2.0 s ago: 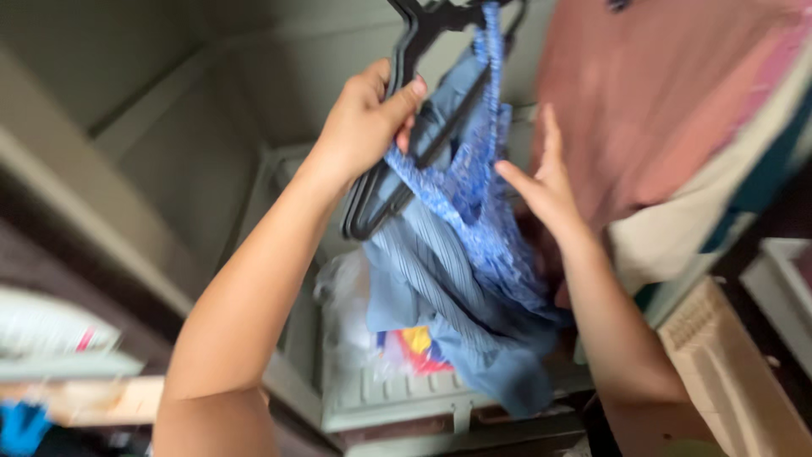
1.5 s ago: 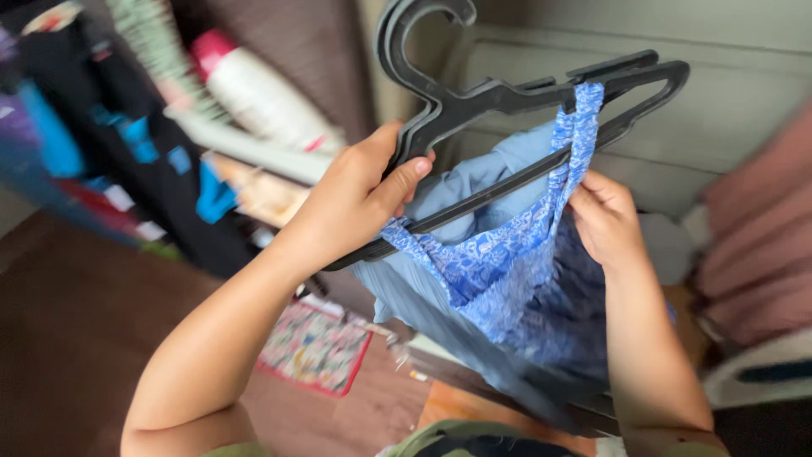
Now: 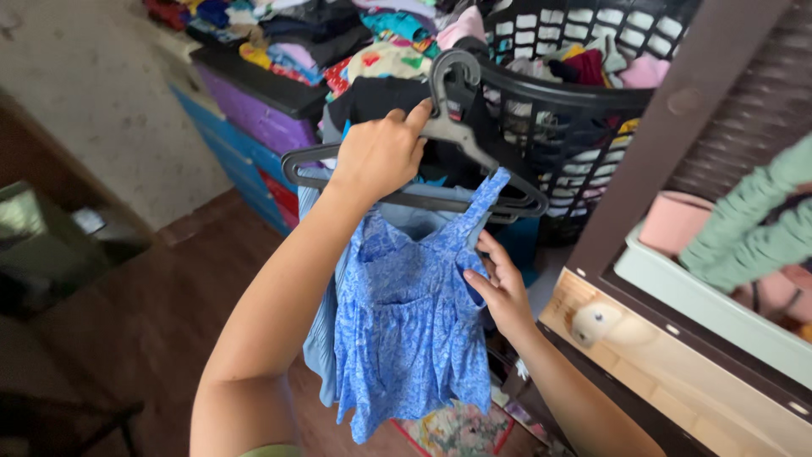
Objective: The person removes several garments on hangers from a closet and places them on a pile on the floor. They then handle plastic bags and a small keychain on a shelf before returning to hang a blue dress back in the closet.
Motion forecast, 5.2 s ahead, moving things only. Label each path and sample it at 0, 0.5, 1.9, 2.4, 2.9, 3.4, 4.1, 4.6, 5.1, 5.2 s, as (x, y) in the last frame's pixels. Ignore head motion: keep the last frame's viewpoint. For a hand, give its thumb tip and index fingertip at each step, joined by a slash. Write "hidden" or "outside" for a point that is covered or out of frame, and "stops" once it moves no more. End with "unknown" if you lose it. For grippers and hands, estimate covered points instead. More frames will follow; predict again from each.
blue garments on black hangers: (409, 286) (418, 242) (422, 242) (435, 265) stops
left hand: (421, 141)/(429, 98) (442, 108)/(454, 94) (431, 249)/(447, 227) (525, 411)/(554, 400) outside outside unknown
right hand: (466, 272)/(476, 230) (465, 231)/(485, 200) (490, 296)/(504, 276) outside/(597, 433) outside outside unknown

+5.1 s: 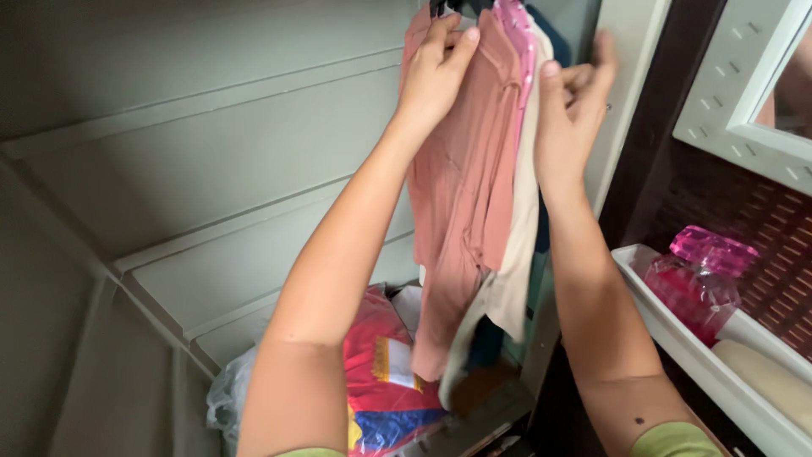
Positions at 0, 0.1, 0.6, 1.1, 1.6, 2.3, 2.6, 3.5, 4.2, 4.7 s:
teal, cream and pink tops on hangers: (476, 190) (479, 189) (474, 179) (359, 233) (341, 220) (367, 214) (359, 225) outside outside outside
left hand: (474, 31)/(455, 11) (478, 21)/(458, 6) (478, 16)/(450, 4) (311, 32)/(313, 27) (307, 35)/(319, 42) (307, 10)/(306, 16) (312, 87)/(313, 85) unknown
right hand: (546, 66)/(588, 34) (530, 68)/(554, 40) (500, 76)/(504, 21) (339, 152)/(333, 96) (331, 23)/(323, 31) (342, 2)/(334, 3) (330, 49)/(317, 34) outside unknown

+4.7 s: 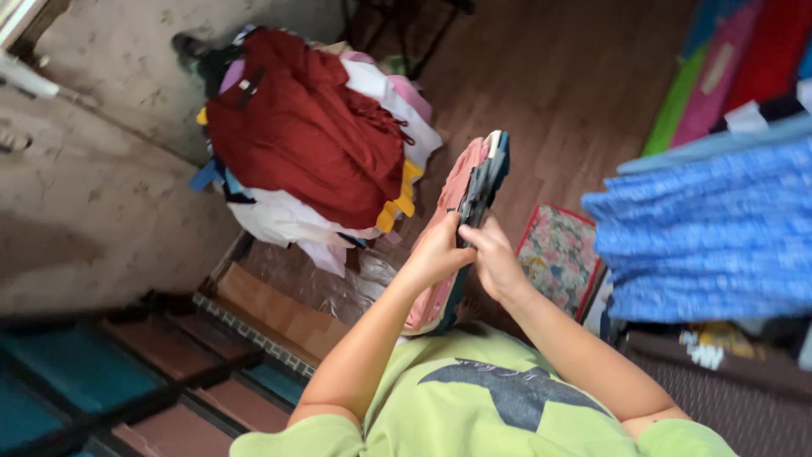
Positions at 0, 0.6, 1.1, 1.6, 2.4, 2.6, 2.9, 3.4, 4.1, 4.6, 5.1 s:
teal, cream and pink tops on hangers: (463, 222) (375, 82) (216, 19) (254, 70) (252, 78) (266, 88) (268, 82) (250, 38) hidden hidden hidden
left hand: (474, 247)/(468, 218) (368, 113)/(360, 104) (199, 26)/(186, 12) (208, 75)/(179, 59) (222, 95)/(190, 78) (248, 118)/(236, 100) (250, 119)/(243, 102) (367, 88)/(381, 65) (454, 425)/(483, 434) outside outside
right hand: (466, 228)/(464, 205) (409, 134)/(402, 107) (299, 66)/(292, 54) (276, 71)/(271, 63) (269, 75)/(265, 66) (277, 79)/(272, 70) (289, 79)/(285, 70) (393, 97)/(397, 80) outside outside outside

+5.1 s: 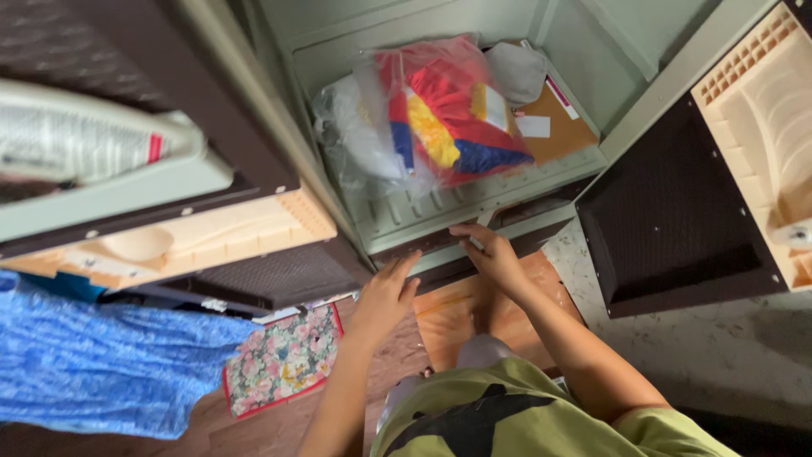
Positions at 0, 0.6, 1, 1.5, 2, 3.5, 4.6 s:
pink butterfly keychain: hidden (516, 112) (516, 112) (516, 112) (517, 113) (528, 87) (501, 111)
left hand: (417, 281)/(417, 250) (459, 181)/(457, 157) (472, 173)/(468, 146) (471, 177)/(466, 150) (462, 184)/(454, 158) (519, 97)/(517, 93) (475, 106)/(478, 105)
right hand: (464, 244)/(453, 228) (485, 167)/(476, 155) (522, 152)/(516, 133) (550, 172)/(538, 151) (528, 127)/(524, 117) (533, 96)/(527, 99) (520, 108)/(505, 108)

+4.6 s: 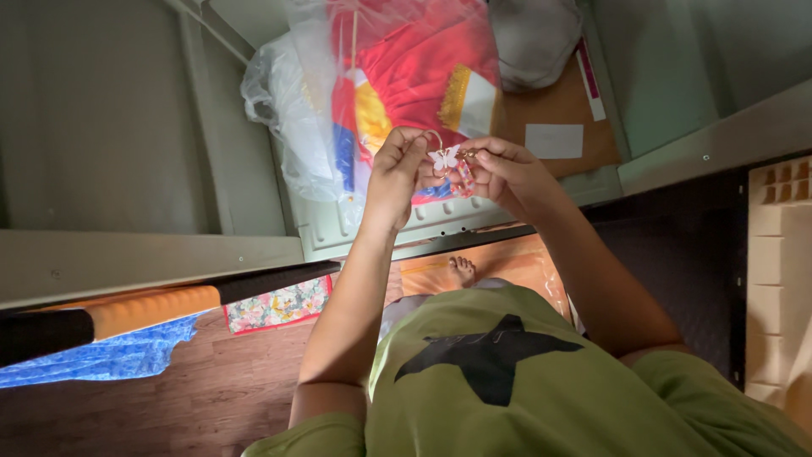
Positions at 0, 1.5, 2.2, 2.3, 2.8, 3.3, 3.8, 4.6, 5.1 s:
pink butterfly keychain: (450, 161) (457, 163) (461, 164) (461, 164) (455, 184) (460, 189) (463, 188) (461, 179) (454, 156)
small white card: (554, 141) (554, 141) (554, 141) (554, 141) (554, 141) (542, 153) (542, 159) (546, 128) (549, 146)
left hand: (420, 141)/(427, 137) (429, 163)/(428, 130) (446, 165)/(449, 151) (445, 165)/(445, 156) (446, 184)/(446, 181) (451, 189)/(450, 184) (458, 188)/(457, 185) (451, 183)/(454, 172) (444, 162)/(454, 131)
right hand: (483, 154)/(463, 150) (491, 163)/(487, 152) (492, 171)/(479, 148) (492, 172)/(478, 148) (500, 190)/(495, 174) (539, 173)/(536, 160) (532, 185)/(534, 174) (561, 149)/(560, 132) (496, 150)/(486, 126)

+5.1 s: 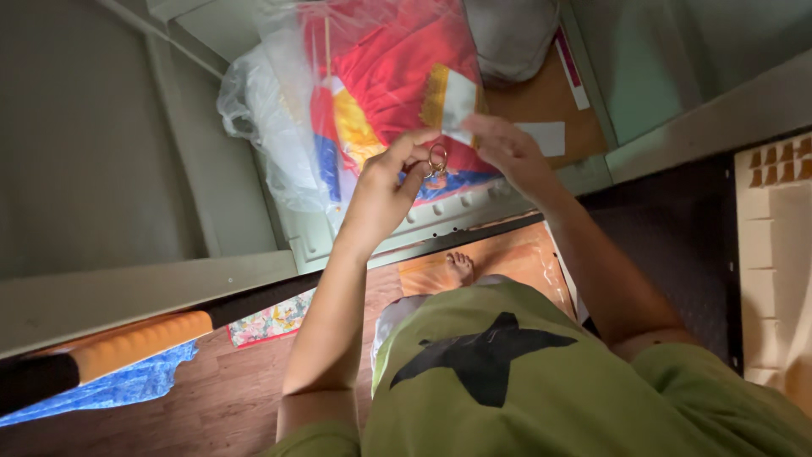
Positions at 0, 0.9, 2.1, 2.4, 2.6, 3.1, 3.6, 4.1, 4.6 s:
pink butterfly keychain: (435, 164) (342, 256) (388, 398) (389, 401) (394, 384) (476, 267) (534, 150) (540, 142) (546, 134)
left hand: (426, 169)/(433, 137) (356, 213)/(349, 165) (395, 357)/(408, 335) (404, 355)/(417, 333) (413, 357)/(429, 337) (412, 300)/(420, 275) (422, 210)/(425, 184) (415, 185)/(412, 163) (404, 180)/(402, 159)
right hand: (480, 151)/(468, 127) (387, 219)/(376, 196) (432, 295)/(411, 300) (433, 298)/(409, 310) (438, 294)/(420, 306) (486, 231)/(480, 237) (534, 154)/(530, 143) (505, 90)/(519, 58) (554, 46)/(557, 42)

